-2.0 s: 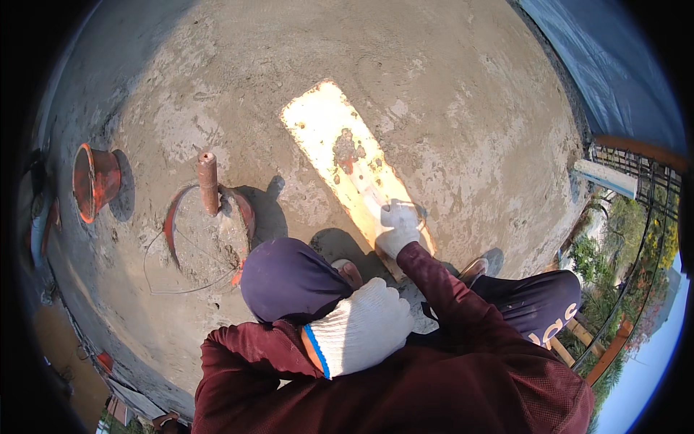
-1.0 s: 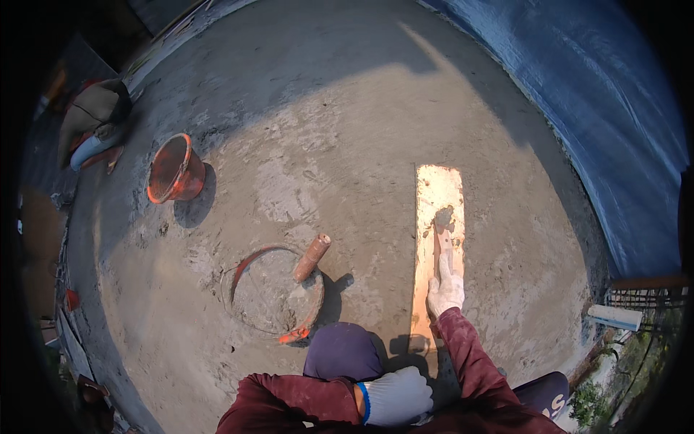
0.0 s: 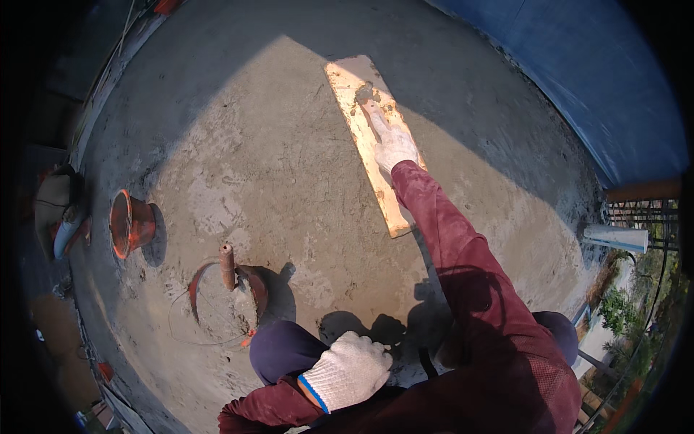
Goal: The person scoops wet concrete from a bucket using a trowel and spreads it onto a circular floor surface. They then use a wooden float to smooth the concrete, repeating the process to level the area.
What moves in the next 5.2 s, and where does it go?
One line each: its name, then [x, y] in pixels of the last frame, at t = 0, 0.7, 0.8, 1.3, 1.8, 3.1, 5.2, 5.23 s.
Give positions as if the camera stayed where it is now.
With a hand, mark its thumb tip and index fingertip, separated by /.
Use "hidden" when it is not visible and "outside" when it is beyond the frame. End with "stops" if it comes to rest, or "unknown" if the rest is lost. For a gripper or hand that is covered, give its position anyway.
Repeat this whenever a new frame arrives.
long yellow wooden float: [378, 141] [369, 66] [383, 56] [455, 75] [501, 219] [507, 317] [351, 211] [354, 212]
left hand: [386, 375]/[373, 364] [362, 397]/[357, 395] [359, 399]/[357, 399] [374, 386]/[370, 384] [373, 370]/[367, 365] [342, 227]/[329, 225] [153, 320]/[155, 317] [155, 313]/[163, 308]
right hand: [382, 154]/[374, 123] [370, 83]/[356, 71] [381, 76]/[366, 57] [454, 94]/[451, 68] [505, 259]/[510, 236] [487, 353]/[502, 344] [367, 222]/[346, 200] [371, 224]/[349, 202]

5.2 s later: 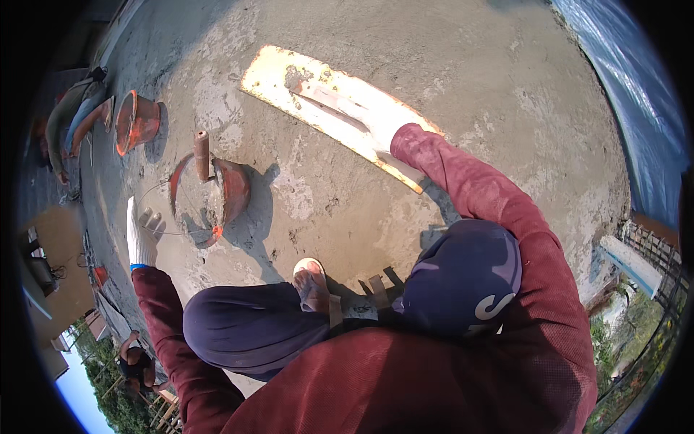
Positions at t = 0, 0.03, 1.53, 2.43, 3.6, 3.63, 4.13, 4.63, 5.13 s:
long yellow wooden float: [342, 109] [345, 110] [551, 152] [486, 149] [550, 251] stops
steel trowel with wooden handle: [204, 176] [204, 176] [204, 176] [204, 176] [204, 176] [204, 176] [452, 158] [502, 179] [532, 148]
orange concrete bucket with wire handle: [208, 197] [208, 197] [208, 197] [376, 166] [396, 160] stops
left hand: [131, 208]/[136, 207] [133, 201]/[143, 198] [279, 96]/[291, 152] [319, 193]/[325, 215] [300, 114]/[317, 138] [299, 115]/[316, 139] [246, 66]/[272, 50] [172, 60]/[214, 43] [286, 38]/[298, 31]
right hand: [366, 132]/[346, 102] [369, 135]/[349, 105] [541, 182]/[561, 159] [498, 202]/[504, 166] [530, 176]/[550, 148] [519, 161]/[538, 129] [463, 187]/[468, 175] [535, 208]/[534, 209] [541, 169]/[542, 169]

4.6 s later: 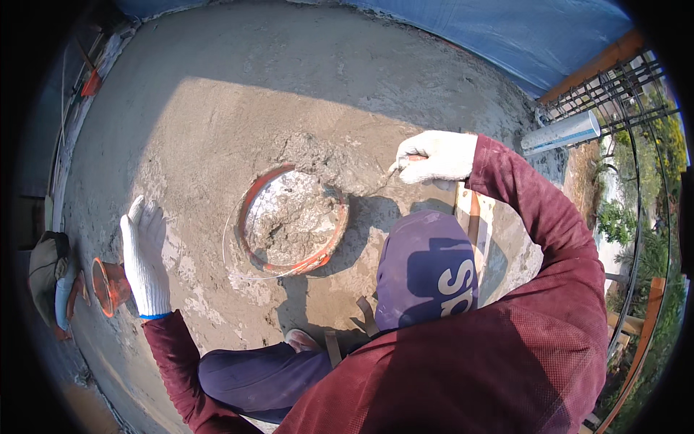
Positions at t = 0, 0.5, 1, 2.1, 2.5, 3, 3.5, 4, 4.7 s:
steel trowel with wooden handle: [380, 176] [409, 130] [476, 81] [440, 104] [389, 82] [444, 98] [402, 131] [328, 154] [259, 200]
orange concrete bucket with wire handle: [293, 219] [293, 219] [293, 219] [293, 219] [293, 219] [293, 219] [293, 219] [293, 219] [213, 311]
left hand: [120, 219]/[140, 200] [177, 179]/[185, 169] [157, 205]/[166, 197] [185, 174]/[190, 171] [191, 197]/[188, 186] [193, 261]/[205, 261] [202, 238]/[228, 237] [149, 294]/[178, 283] [172, 350]/[177, 351]
right hand: [409, 174]/[414, 175] [421, 143]/[424, 142] [479, 96]/[482, 97] [451, 111]/[456, 116] [392, 87]/[394, 98] [439, 100]/[443, 112] [410, 142]/[418, 141] [348, 153]/[357, 152] [291, 197]/[289, 190]

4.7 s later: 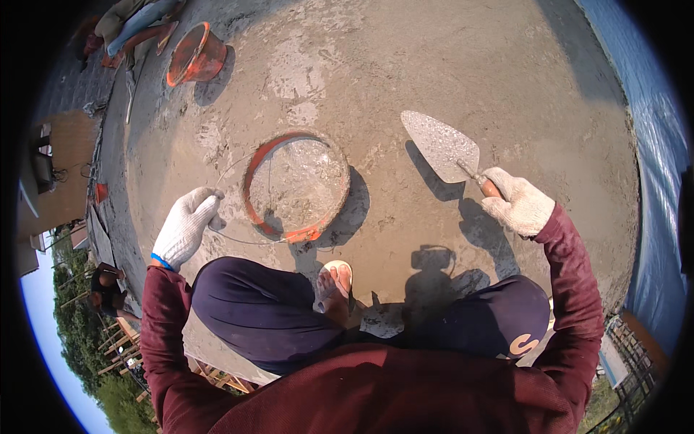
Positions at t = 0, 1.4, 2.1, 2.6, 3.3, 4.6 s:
long yellow wooden float: hidden [549, 237] [549, 160] [493, 200] [610, 190] [583, 294]
steel trowel with wooden handle: [460, 163] [335, 214] stops
left hand: [219, 197]/[222, 195] [502, 159]/[468, 120] [162, 196]/[165, 166] [407, 305]/[387, 261] [417, 215]/[380, 200] [606, 82]/[563, 37]
right hand: [489, 201]/[488, 188] [541, 263]/[565, 261] [552, 186]/[569, 167] [513, 228]/[506, 211] [609, 199]/[622, 187] [582, 299]/[603, 299]

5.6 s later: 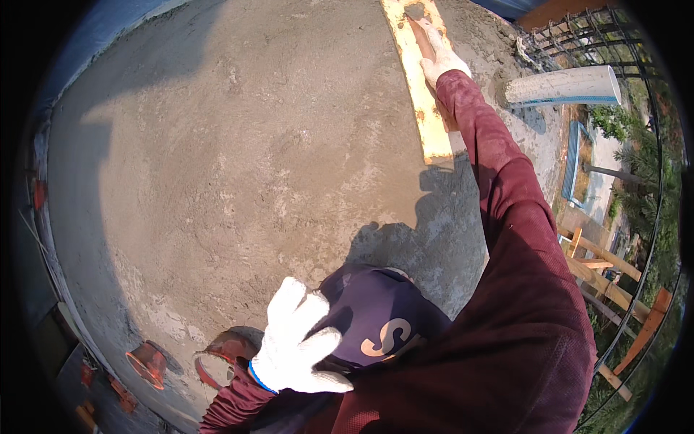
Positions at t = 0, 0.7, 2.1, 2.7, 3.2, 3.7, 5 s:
long yellow wooden float: [428, 71] [277, 144] [217, 178] [268, 97] [286, 184] [457, 232] [470, 259]
left hand: [340, 387]/[319, 330] [395, 384]/[403, 371] [355, 376]/[346, 358] [384, 371]/[384, 354] [400, 386]/[427, 344] [377, 402]/[391, 336] [115, 239]/[117, 210]
right hand: [423, 63]/[426, 28] [290, 146]/[256, 128] [235, 182]/[205, 166] [286, 95]/[261, 69] [306, 191]/[277, 174] [456, 260]/[469, 234] [466, 285]/[481, 266]

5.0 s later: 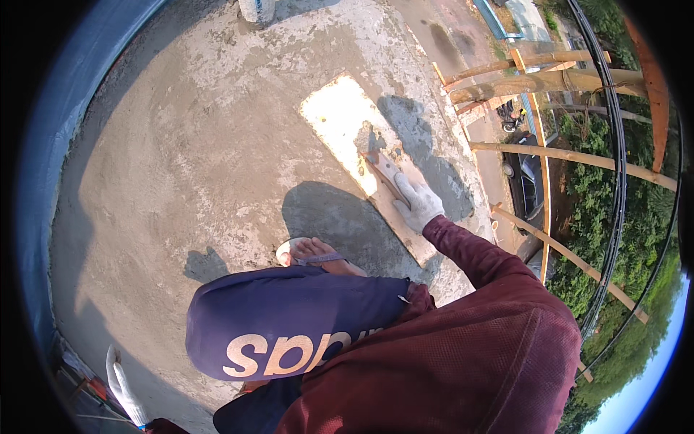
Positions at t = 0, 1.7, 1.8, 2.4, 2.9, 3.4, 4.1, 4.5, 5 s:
long yellow wooden float: [377, 168] [227, 340] [227, 339] [220, 348] [239, 314] [349, 235] [260, 156] [289, 234] [358, 161]
left hand: [115, 360]/[111, 345] outside/[278, 429] outside/[280, 431] outside outside outside [359, 426]/[353, 426] [320, 406]/[314, 410] [295, 405]/[291, 399]
right hand: [395, 195]/[394, 166] [228, 324]/[221, 340] [226, 323]/[218, 338] [229, 344]/[210, 350] [263, 310]/[241, 310] [388, 253]/[369, 233] [263, 164]/[245, 131] [296, 225]/[270, 213] [374, 177]/[362, 146]

